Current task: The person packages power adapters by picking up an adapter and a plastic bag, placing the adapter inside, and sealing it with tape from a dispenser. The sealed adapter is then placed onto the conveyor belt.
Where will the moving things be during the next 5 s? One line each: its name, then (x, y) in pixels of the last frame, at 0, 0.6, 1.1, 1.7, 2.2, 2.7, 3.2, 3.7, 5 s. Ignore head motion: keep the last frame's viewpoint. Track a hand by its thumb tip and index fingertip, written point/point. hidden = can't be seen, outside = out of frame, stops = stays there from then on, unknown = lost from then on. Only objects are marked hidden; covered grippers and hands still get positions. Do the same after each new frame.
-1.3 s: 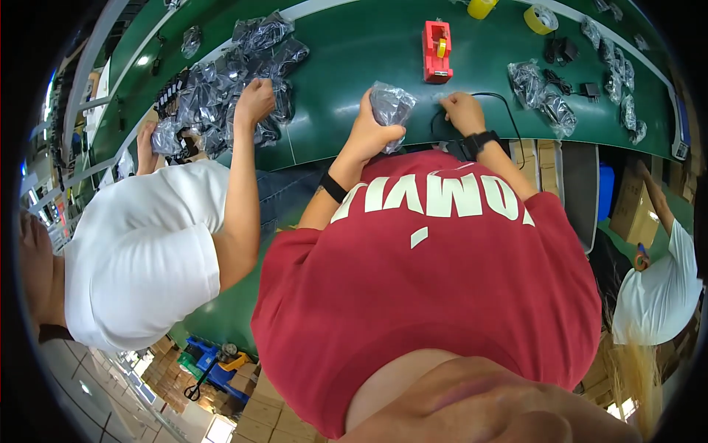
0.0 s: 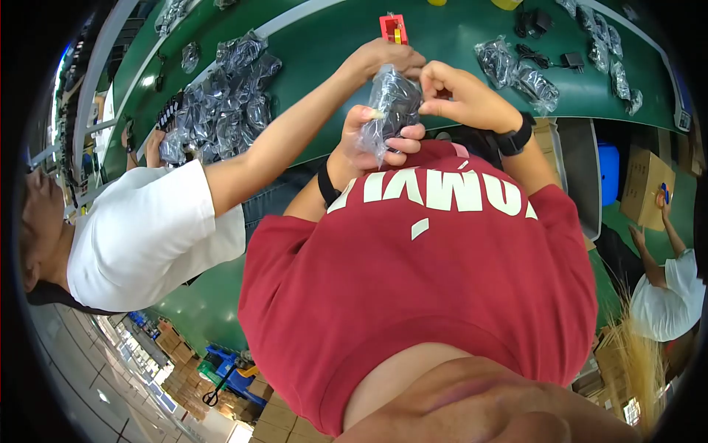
black power adapter in clear plastic bag: (393, 105) (407, 78) outside outside stops
black power adapter in clear plastic bag: hidden hidden outside outside outside (175, 77) (182, 120) (215, 99) (303, 91)
left hand: (372, 109)/(415, 109) (411, 103)/(348, 56) (325, 68)/(313, 53) outside outside (258, 80)/(247, 46) (256, 114)/(246, 72) (277, 86)/(252, 74) (337, 115)/(314, 93)
right hand: (422, 113)/(433, 98) (391, 79)/(393, 56) outside (399, 41)/(398, 45) outside (263, 43)/(273, 46) (258, 47)/(267, 53) (282, 54)/(292, 57) (404, 80)/(408, 83)

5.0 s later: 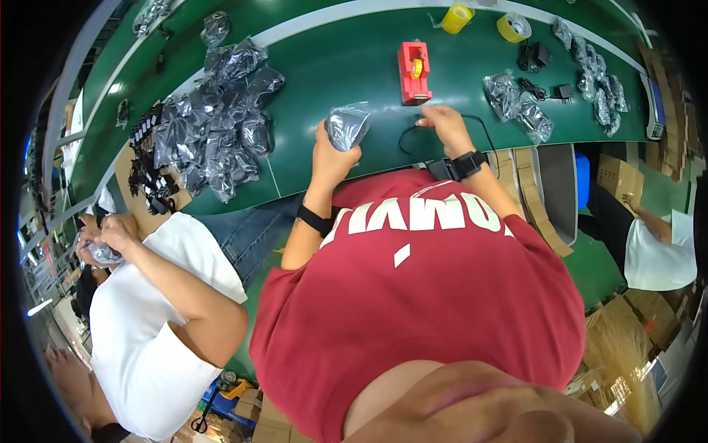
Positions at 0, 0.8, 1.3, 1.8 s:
black power adapter in clear plastic bag: (347, 126) (344, 131) (363, 126) outside
left hand: (357, 145)/(328, 118) (358, 139)/(318, 112) (357, 137)/(369, 132) outside
right hand: (421, 111)/(422, 112) (359, 136)/(378, 139) (362, 128)/(387, 109) (380, 87)/(383, 69)

